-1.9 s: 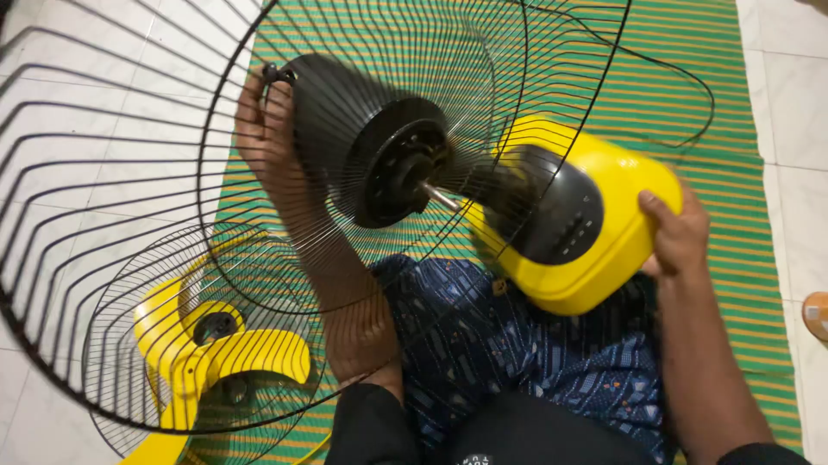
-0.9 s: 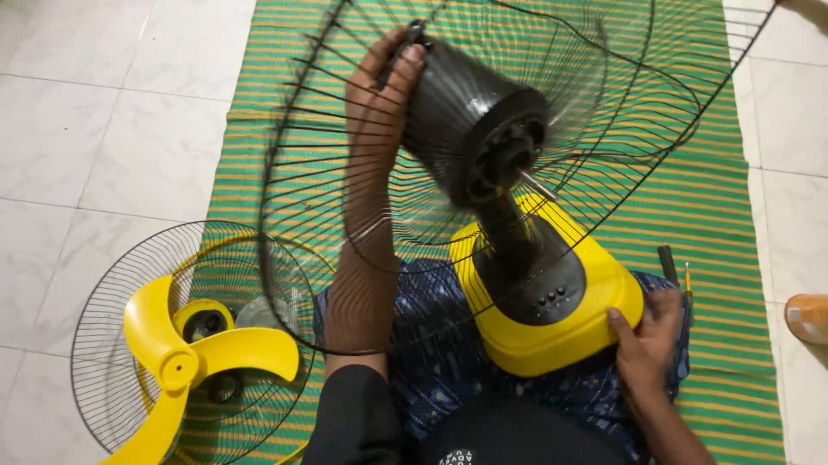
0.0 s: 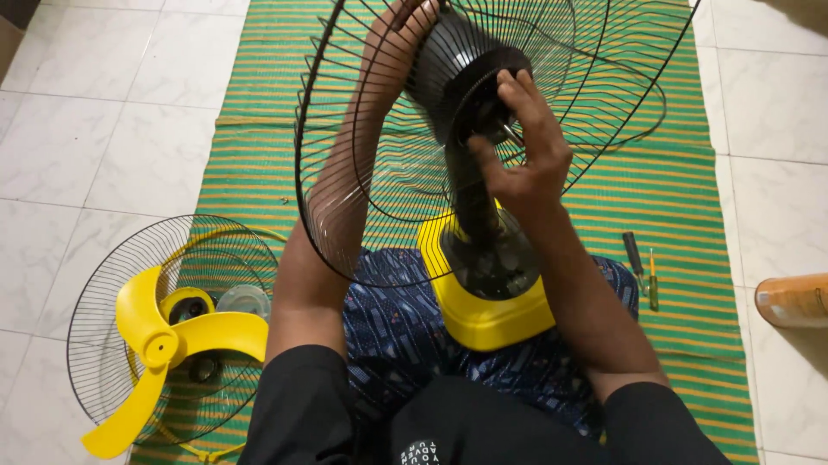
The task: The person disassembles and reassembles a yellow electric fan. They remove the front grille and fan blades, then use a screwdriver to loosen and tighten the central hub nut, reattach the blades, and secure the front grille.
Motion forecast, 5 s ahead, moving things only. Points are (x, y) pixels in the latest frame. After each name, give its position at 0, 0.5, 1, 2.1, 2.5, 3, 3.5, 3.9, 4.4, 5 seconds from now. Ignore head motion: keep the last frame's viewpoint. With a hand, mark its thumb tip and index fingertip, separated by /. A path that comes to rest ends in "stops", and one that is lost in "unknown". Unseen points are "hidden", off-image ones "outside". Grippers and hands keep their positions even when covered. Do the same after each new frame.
yellow and black fan body with rear grille: (468, 168) (466, 162) (463, 175) (472, 174) (473, 175) (457, 152) (433, 126) (425, 126) (429, 130) (456, 152)
left hand: (422, 8)/outside (301, 109)/(301, 76) (324, 199)/(285, 162) (300, 156)/(273, 129) (292, 105)/(257, 64) (288, 71)/(250, 37) (285, 92)/(264, 67) (292, 86)/(262, 56) (297, 82)/(244, 52) (452, 115)/(452, 85)
right hand: (473, 134)/(504, 87) (494, 121)/(499, 110) (487, 126)/(492, 115) (496, 124)/(500, 110) (498, 115)/(500, 98) (465, 79)/(470, 64) (466, 49)/(461, 52) (473, 59)/(462, 46) (478, 66)/(469, 54) (488, 75)/(482, 63)

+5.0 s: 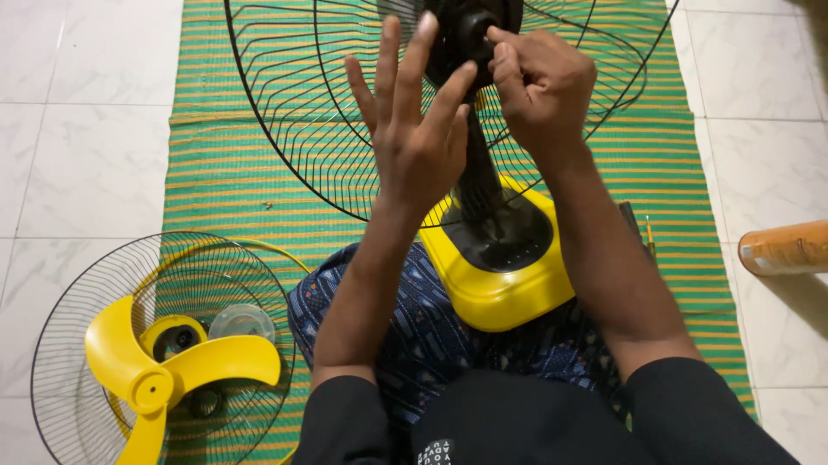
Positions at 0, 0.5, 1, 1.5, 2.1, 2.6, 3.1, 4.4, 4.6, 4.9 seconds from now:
yellow and black fan body with rear grille: (474, 136) (495, 151) (508, 155) (515, 163) (522, 166) (527, 157) (516, 139) (520, 173) (514, 168) (510, 171)
black-handled screwdriver: (630, 222) (630, 222) (630, 222) (630, 222) (630, 222) (630, 222) (630, 222) (669, 163) (746, 178) (703, 106)
left hand: (469, 95)/(473, 62) (493, 96)/(493, 19) (503, 89)/(499, 35) (513, 117)/(511, 82) (528, 123)/(525, 94) (516, 102)/(512, 103) (482, 120)/(486, 93) (527, 115)/(528, 104) (514, 115)/(523, 108) (516, 118)/(522, 112)
right hand: (506, 44)/(497, 30) (529, 77)/(521, 54) (533, 101)/(528, 78) (528, 134)/(529, 107) (534, 131)/(532, 104) (566, 154)/(594, 104) (628, 210)/(655, 196) (619, 176)/(629, 148) (658, 191)/(700, 172) (634, 116)/(654, 94)

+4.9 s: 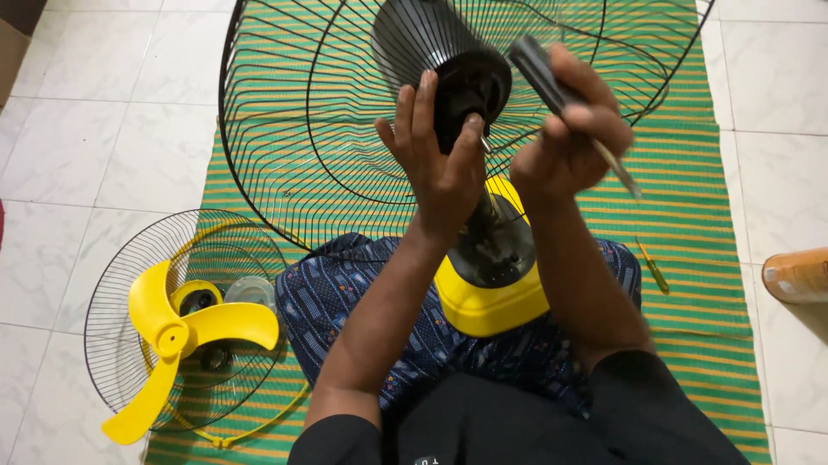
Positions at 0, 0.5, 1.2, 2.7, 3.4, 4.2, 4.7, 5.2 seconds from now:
yellow and black fan body with rear grille: (468, 171) (467, 163) (483, 169) (490, 171) (485, 166) (487, 167) (476, 176) (474, 173)
black-handled screwdriver: (572, 114) (556, 94) (585, 163) (513, 193) (538, 175) (530, 85) (556, 124) (577, 122)
left hand: (475, 123)/(480, 118) (474, 122)/(479, 115) (472, 113)/(474, 126) (445, 141)/(482, 117) (447, 139)/(482, 114) (465, 134)/(485, 122) stops
right hand: (551, 123)/(573, 105) (535, 105)/(555, 83) (570, 166)/(581, 160) (517, 212)/(519, 200) (533, 185)/(540, 175) (512, 88)/(524, 79) (528, 138)/(553, 116) (585, 120)/(570, 103)

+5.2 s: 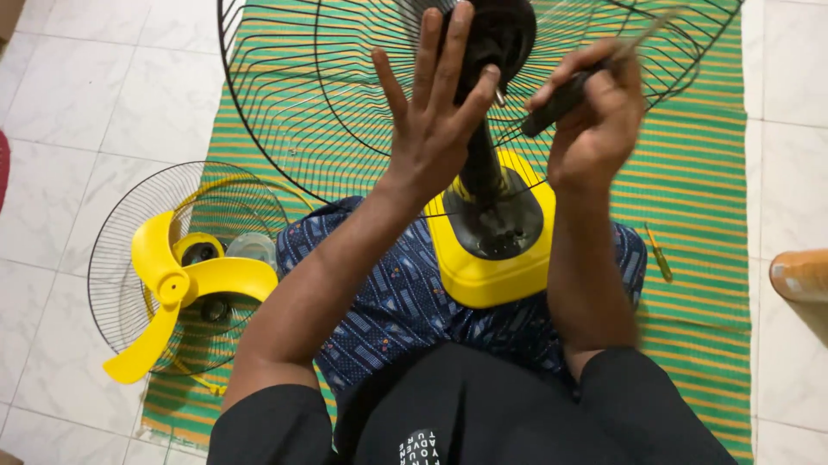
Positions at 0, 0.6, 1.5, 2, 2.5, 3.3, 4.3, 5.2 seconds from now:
black-handled screwdriver: (589, 80) (509, 95) (497, 95) (514, 90) (392, 162) (408, 224) (424, 197) (494, 88)
left hand: (473, 93)/(490, 79) (470, 91)/(490, 76) (529, 82)/(529, 45) (510, 75)/(510, 62) (383, 160)/(380, 153) (353, 194)/(368, 191) (478, 232)/(476, 229) (512, 169)/(506, 163)
right hand: (598, 80)/(584, 60) (480, 79)/(487, 47) (483, 71)/(497, 46) (484, 73)/(497, 46) (480, 71)/(479, 38) (475, 72)/(482, 42) (475, 71)/(480, 41) (480, 87)/(487, 64)

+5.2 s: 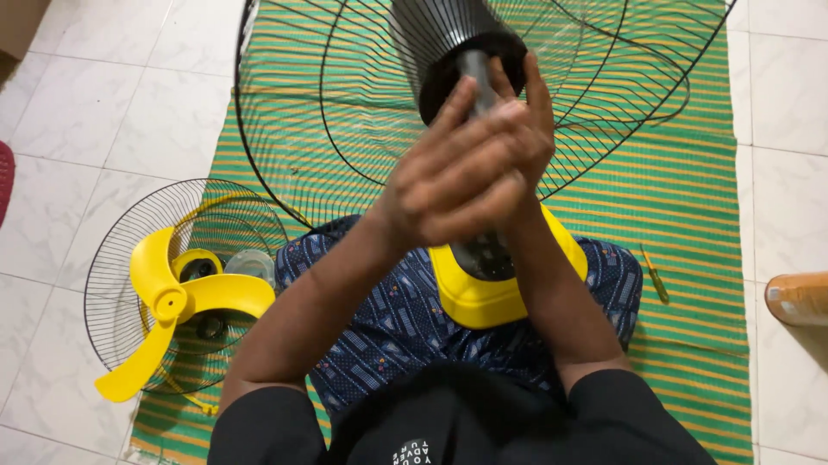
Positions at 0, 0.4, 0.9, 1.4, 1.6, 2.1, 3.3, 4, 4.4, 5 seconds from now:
black-handled screwdriver: (485, 110) (506, 73) (528, 91) (469, 121) (469, 95) (495, 92) (532, 123) (615, 123) stops
left hand: (502, 185)/(497, 179) (540, 135)/(552, 118) (559, 163)/(558, 156) (475, 124)/(481, 116) (485, 102)/(480, 82) (515, 111)/(504, 85) (501, 137)/(514, 94) (485, 136)/(511, 112) (484, 132)/(506, 119) (483, 124)/(500, 120)
right hand: (473, 111)/(479, 89) (494, 64)/(532, 47) (516, 46)/(561, 25) (477, 110)/(482, 85) (476, 105)/(479, 78) (486, 116)/(490, 76) (520, 119)/(521, 106) (612, 135)/(641, 107) (603, 117)/(629, 118) (598, 123)/(622, 116)

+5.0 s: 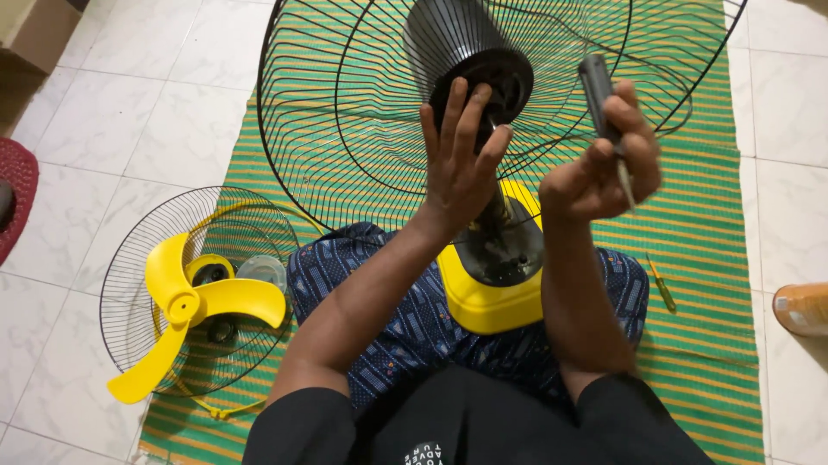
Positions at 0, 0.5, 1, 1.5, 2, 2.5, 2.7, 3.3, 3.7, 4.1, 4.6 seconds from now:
black-handled screwdriver: (608, 127) (569, 136) (540, 175) (522, 187) (496, 222) (480, 217) (484, 216) (558, 193) (587, 195) (679, 182) (637, 229)
left hand: (486, 133)/(503, 129) (496, 131)/(502, 129) (499, 130)/(506, 126) (507, 132)/(510, 123) (496, 136)/(512, 122) (492, 147)/(513, 127) (492, 152)/(513, 125) (505, 136)/(511, 127) stops
right hand: (595, 130)/(617, 123) (564, 140)/(568, 135) (540, 189)/(546, 182) (514, 192)/(518, 188) (484, 212)/(488, 212) (466, 204)/(466, 205) (474, 206)/(475, 205) (550, 202)/(554, 194) (572, 198)/(577, 191) (693, 199)/(717, 175) (622, 215)/(629, 200)

